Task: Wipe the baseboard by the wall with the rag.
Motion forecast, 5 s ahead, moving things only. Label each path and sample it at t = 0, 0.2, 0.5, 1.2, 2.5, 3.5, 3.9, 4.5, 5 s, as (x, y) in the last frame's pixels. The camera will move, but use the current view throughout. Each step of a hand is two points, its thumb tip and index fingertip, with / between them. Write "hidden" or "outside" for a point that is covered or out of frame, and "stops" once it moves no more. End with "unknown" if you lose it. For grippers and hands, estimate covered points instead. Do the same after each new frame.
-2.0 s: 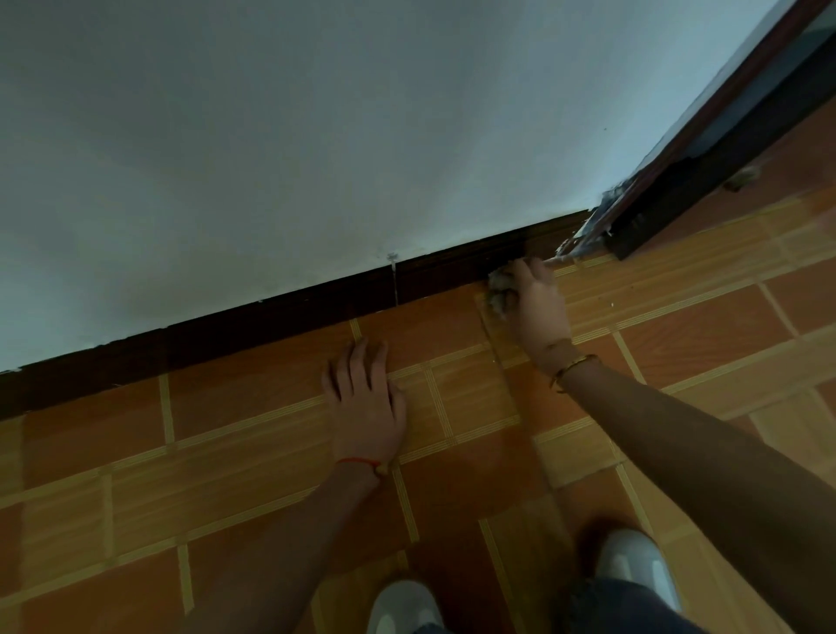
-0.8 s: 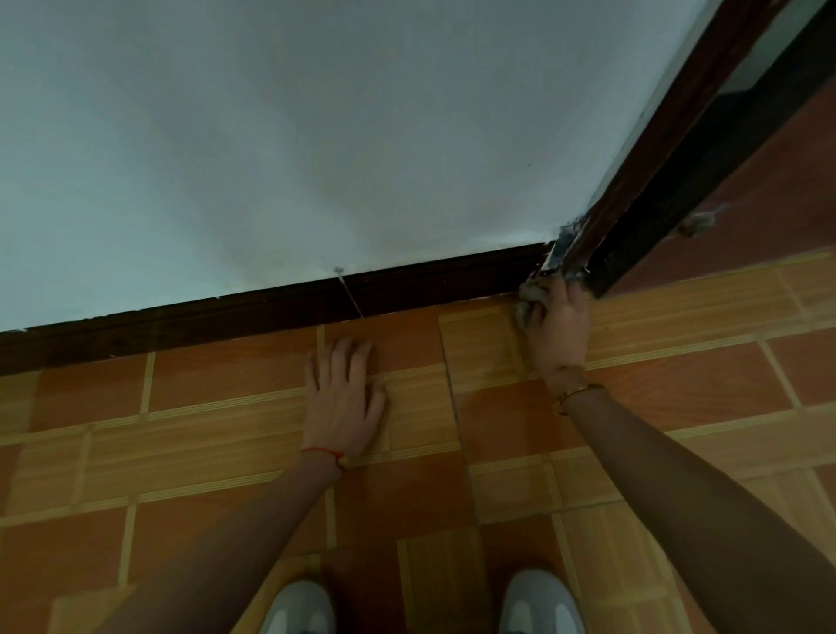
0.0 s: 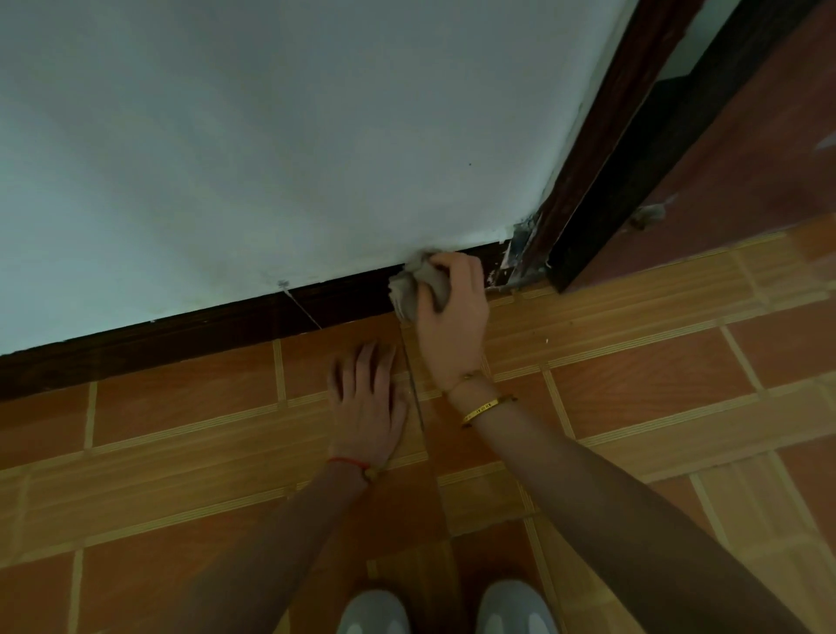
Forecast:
crumpled gray rag: (419, 285) (521, 262) (407, 293) (417, 290) (453, 282) (480, 277) (479, 291) (458, 286) (405, 293)
left hand: (397, 385)/(386, 354) (396, 389)/(387, 353) (397, 387)/(386, 353) (396, 389)/(386, 353) (396, 390)/(388, 354) (396, 389)/(387, 353) (396, 390)/(387, 353) (395, 389)/(387, 353) (375, 402)/(370, 366)
right hand: (425, 280)/(429, 265) (525, 267)/(536, 252) (423, 296)/(421, 275) (431, 293)/(424, 274) (464, 281)/(468, 269) (488, 281)/(493, 263) (487, 295)/(493, 276) (473, 287)/(476, 273) (419, 290)/(420, 276)

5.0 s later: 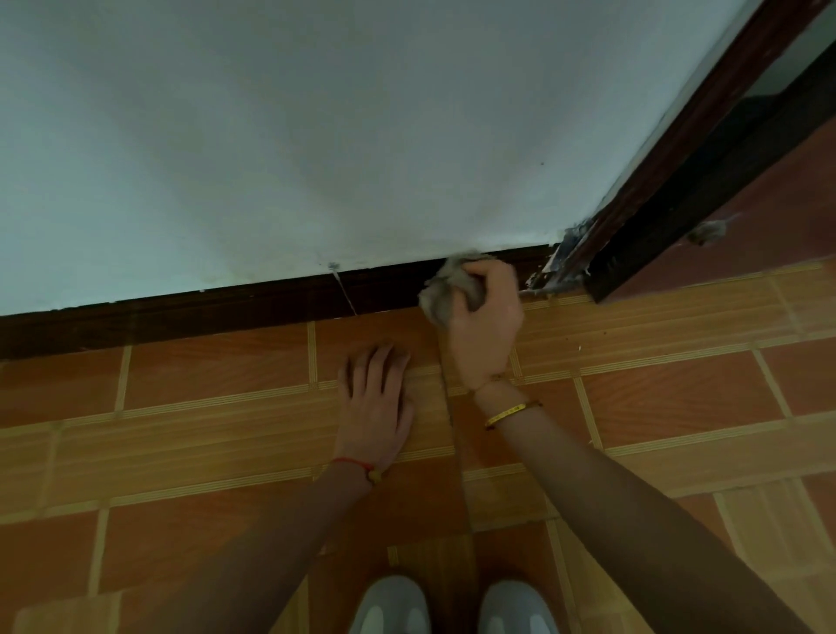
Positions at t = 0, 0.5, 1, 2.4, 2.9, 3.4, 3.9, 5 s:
crumpled gray rag: (452, 288) (347, 302) (398, 299) (530, 303) (396, 322) (338, 297) (368, 294) (415, 319)
left hand: (405, 393)/(401, 357) (350, 398)/(342, 365) (324, 413)/(317, 378) (325, 402)/(316, 369) (303, 399)/(293, 366) stops
right hand: (465, 286)/(469, 272) (365, 303)/(359, 291) (408, 302)/(413, 282) (539, 319)/(541, 292) (406, 322)/(406, 302) (348, 295)/(352, 284) (381, 291)/(388, 277) (423, 320)/(417, 304)

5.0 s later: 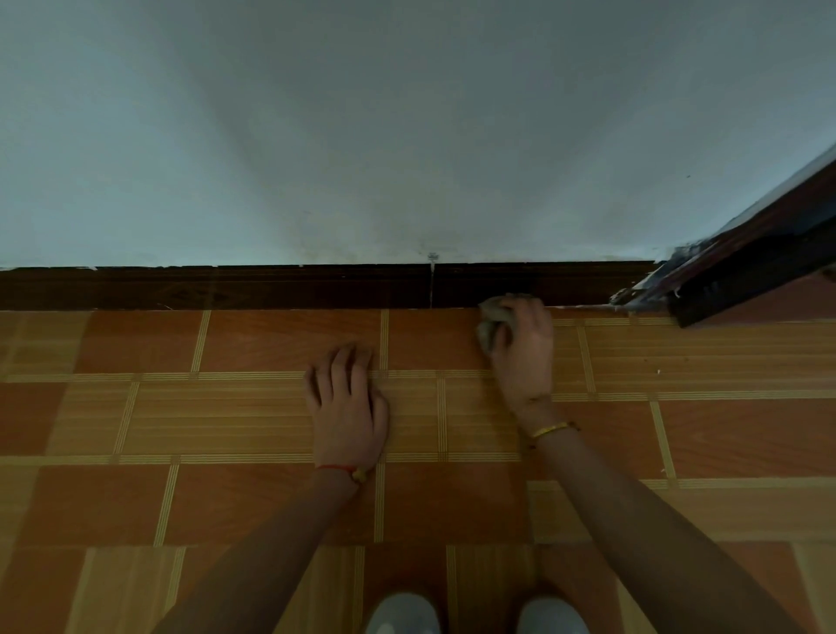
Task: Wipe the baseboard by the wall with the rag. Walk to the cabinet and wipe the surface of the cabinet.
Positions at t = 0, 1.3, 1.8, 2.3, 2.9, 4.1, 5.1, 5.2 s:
crumpled gray rag: (495, 322) (552, 324) (565, 331) (602, 294) (628, 292) (581, 334) hidden hidden
left hand: (373, 389)/(363, 355) (450, 385)/(441, 352) stops
right hand: (505, 324)/(498, 307) (562, 336)/(556, 314) (576, 344)/(568, 319) (609, 294)/(623, 281) (636, 302)/(651, 280) (591, 344)/(584, 316) unknown

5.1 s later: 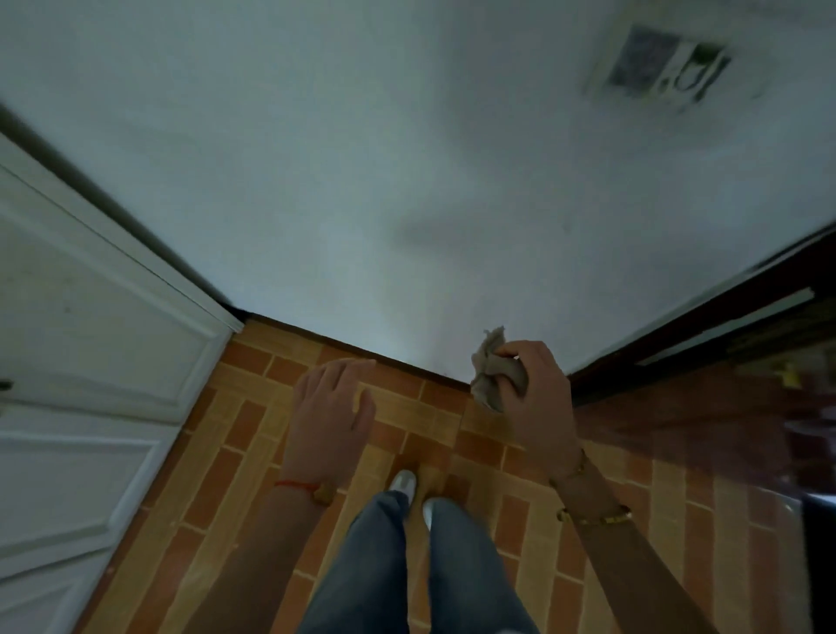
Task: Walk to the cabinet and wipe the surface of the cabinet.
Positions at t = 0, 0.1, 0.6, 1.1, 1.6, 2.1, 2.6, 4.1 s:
crumpled gray rag: (495, 370) (489, 375) (431, 487) outside outside outside outside hidden
left hand: (366, 390)/(371, 367) (348, 403)/(352, 376) outside/(206, 620) outside unknown
right hand: (506, 369)/(500, 355) (498, 375)/(492, 360) (432, 479)/(419, 467) outside outside outside outside unknown

